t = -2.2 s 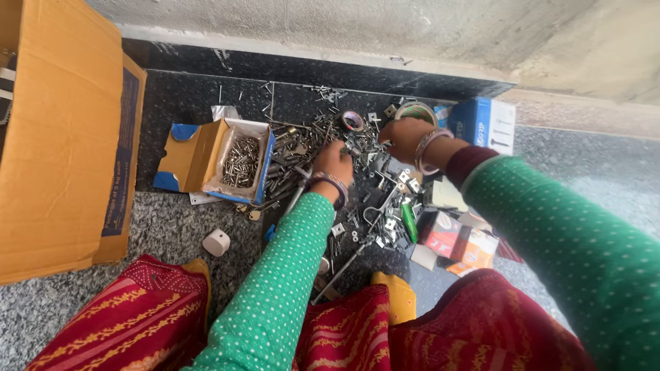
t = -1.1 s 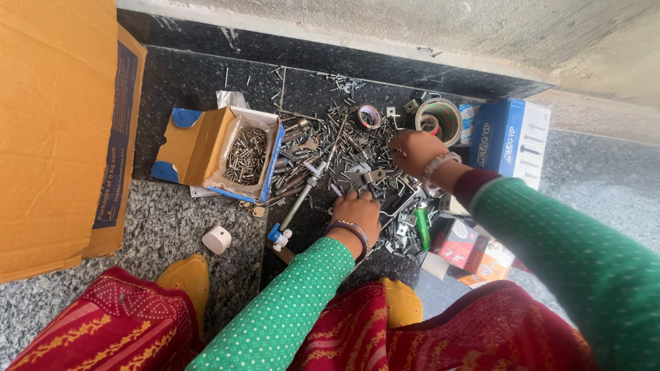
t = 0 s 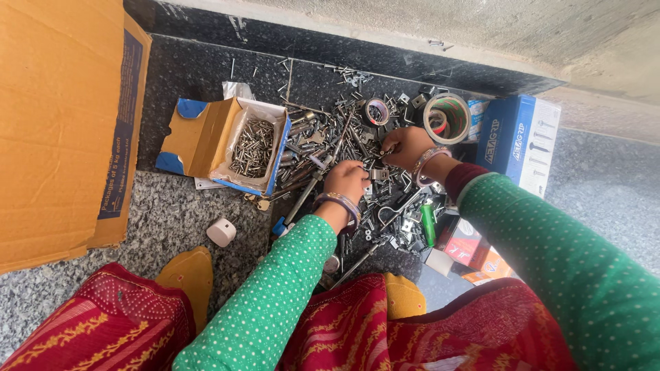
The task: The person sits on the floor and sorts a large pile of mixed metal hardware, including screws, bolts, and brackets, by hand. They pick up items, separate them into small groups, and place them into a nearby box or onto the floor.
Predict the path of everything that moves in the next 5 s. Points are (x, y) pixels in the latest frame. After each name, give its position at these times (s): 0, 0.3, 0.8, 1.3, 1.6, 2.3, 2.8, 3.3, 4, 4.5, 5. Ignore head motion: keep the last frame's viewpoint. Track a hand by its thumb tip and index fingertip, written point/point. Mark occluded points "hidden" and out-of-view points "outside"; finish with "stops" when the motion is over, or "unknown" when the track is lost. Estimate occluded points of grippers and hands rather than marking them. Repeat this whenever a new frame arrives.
handful of silver screws: (389, 148) (364, 164) (352, 170) (349, 165) (348, 165) (337, 149) (262, 125) hidden hidden hidden hidden
left hand: (360, 168)/(365, 164) (350, 162)/(362, 162) (341, 153)/(355, 156) (337, 145)/(355, 147) (341, 144)/(362, 148) (322, 134)/(340, 133) (250, 105)/(256, 102) (252, 115)/(254, 109) (307, 113)/(309, 108) (316, 123)/(319, 116) (326, 129)/(330, 126)
right hand: (385, 161)/(386, 150) (377, 169)/(375, 160) (372, 154)/(363, 152) (357, 178)/(360, 174) (355, 178)/(364, 174) (393, 173)/(397, 170) (392, 166)/(391, 166) (383, 159)/(384, 144) (370, 162)/(376, 143) (358, 169)/(364, 146) (368, 161)/(364, 153)

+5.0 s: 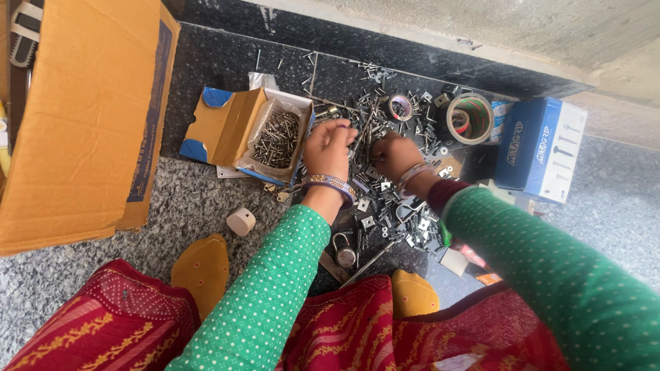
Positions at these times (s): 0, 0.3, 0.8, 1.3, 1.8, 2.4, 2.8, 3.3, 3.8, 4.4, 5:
handful of silver screws: hidden (395, 143) (358, 165) (358, 166) (355, 164) (350, 165) (350, 164) hidden hidden hidden hidden
left hand: (342, 127)/(347, 124) (352, 144)/(355, 143) (349, 149)/(362, 151) (348, 146)/(366, 151) (343, 143)/(364, 147) (336, 144)/(355, 147) (337, 142)/(352, 146) (275, 97)/(294, 104) (277, 104)/(289, 102) (312, 110)/(321, 108) (328, 118)/(338, 119)
right hand: (380, 162)/(376, 153) (396, 152)/(393, 147) (377, 154)/(365, 150) (397, 152)/(394, 148) (377, 163)/(379, 151) (382, 151)/(382, 151) (363, 147)/(360, 143) (410, 143)/(415, 143) (414, 169)/(407, 158) (415, 144)/(412, 137) (412, 165)/(397, 162)

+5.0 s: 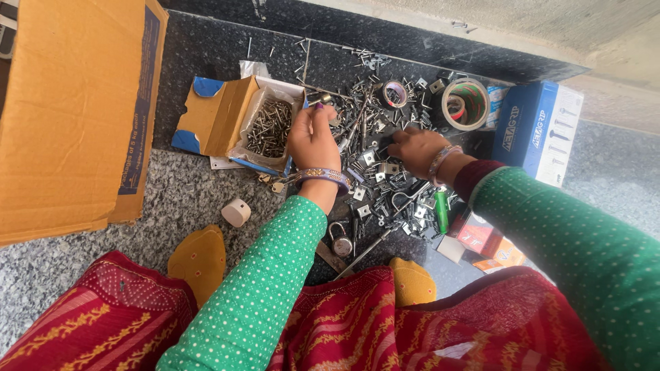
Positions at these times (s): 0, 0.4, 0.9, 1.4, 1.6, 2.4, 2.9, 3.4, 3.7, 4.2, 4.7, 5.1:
left hand: (320, 110)/(330, 111) (332, 117)/(342, 119) (336, 123)/(346, 126) (336, 128)/(340, 129) (337, 131)/(342, 133) (332, 134)/(337, 135) (332, 135)/(338, 136) (333, 141)/(337, 144) (335, 145)/(350, 152) (343, 150)/(350, 152) stops
right hand: (406, 156)/(391, 153) (404, 160)/(394, 157) (403, 159)/(389, 153) (367, 158)/(371, 153) (352, 169)/(357, 165) (350, 171)/(355, 168) (353, 171)/(354, 171) (368, 156)/(367, 151) (362, 150)/(363, 147) (374, 183)/(366, 168) (372, 180)/(365, 172) (374, 189)/(366, 174)

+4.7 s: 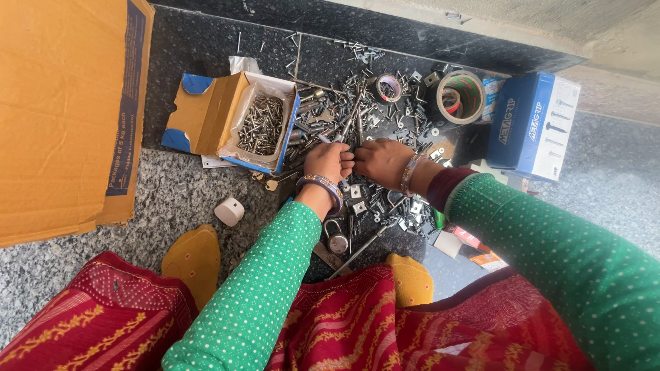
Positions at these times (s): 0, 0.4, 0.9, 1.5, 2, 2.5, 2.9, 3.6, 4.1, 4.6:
right hand: (369, 175)/(362, 167) (371, 184)/(362, 169) (366, 172)/(368, 165) (362, 151)/(367, 149) (364, 159)/(369, 161) (357, 157)/(358, 157) (363, 172)/(376, 165) (351, 161)/(353, 160) (372, 180)/(373, 172) (380, 183)/(381, 175)

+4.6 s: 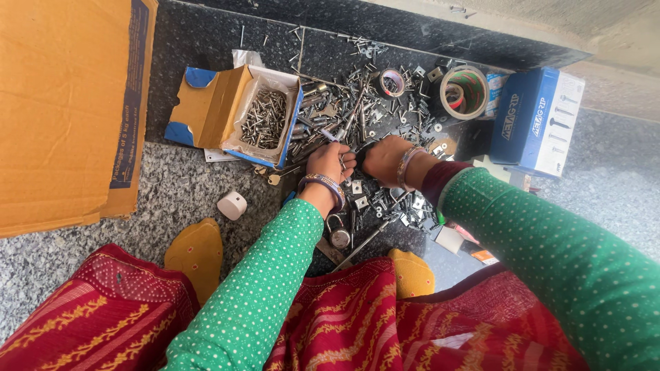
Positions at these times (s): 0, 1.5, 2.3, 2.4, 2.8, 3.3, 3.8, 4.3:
left hand: (336, 144)/(347, 149) (334, 135)/(350, 139) (236, 85)/(257, 74) (245, 87)/(264, 77) (336, 97)/(335, 93) (368, 171)/(372, 166) (371, 169)/(369, 165) (365, 155)/(370, 158)
right hand: (383, 180)/(384, 171) (359, 151)/(359, 148) (377, 131)/(378, 122) (374, 132)/(370, 122) (386, 137)/(378, 133) (404, 155)/(408, 152) (403, 174)/(406, 168) (405, 175)/(402, 173)

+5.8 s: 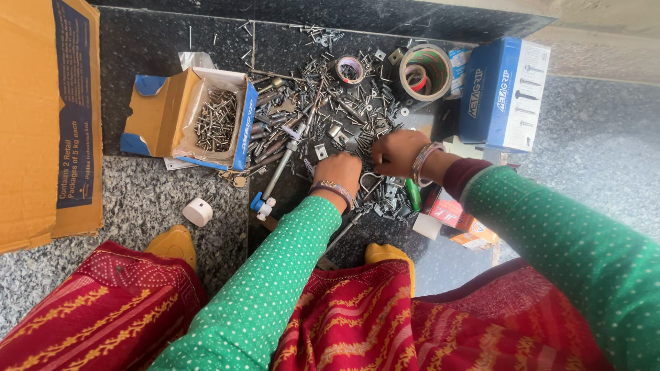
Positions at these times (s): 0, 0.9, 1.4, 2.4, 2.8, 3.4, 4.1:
handful of silver screws: hidden (347, 156) hidden hidden (346, 152) (330, 149) (327, 152)
left hand: (351, 173)/(351, 171) (343, 138)/(353, 147) (361, 162)/(357, 160) (348, 146)/(351, 151) (339, 139)/(349, 143) (324, 132)/(335, 135) (319, 134)/(331, 138)
right hand: (379, 171)/(381, 163) (369, 144)/(369, 142) (375, 149)/(370, 146) (379, 162)/(379, 163) (361, 156)/(364, 153) (364, 154)/(361, 141) (361, 147)/(355, 138)

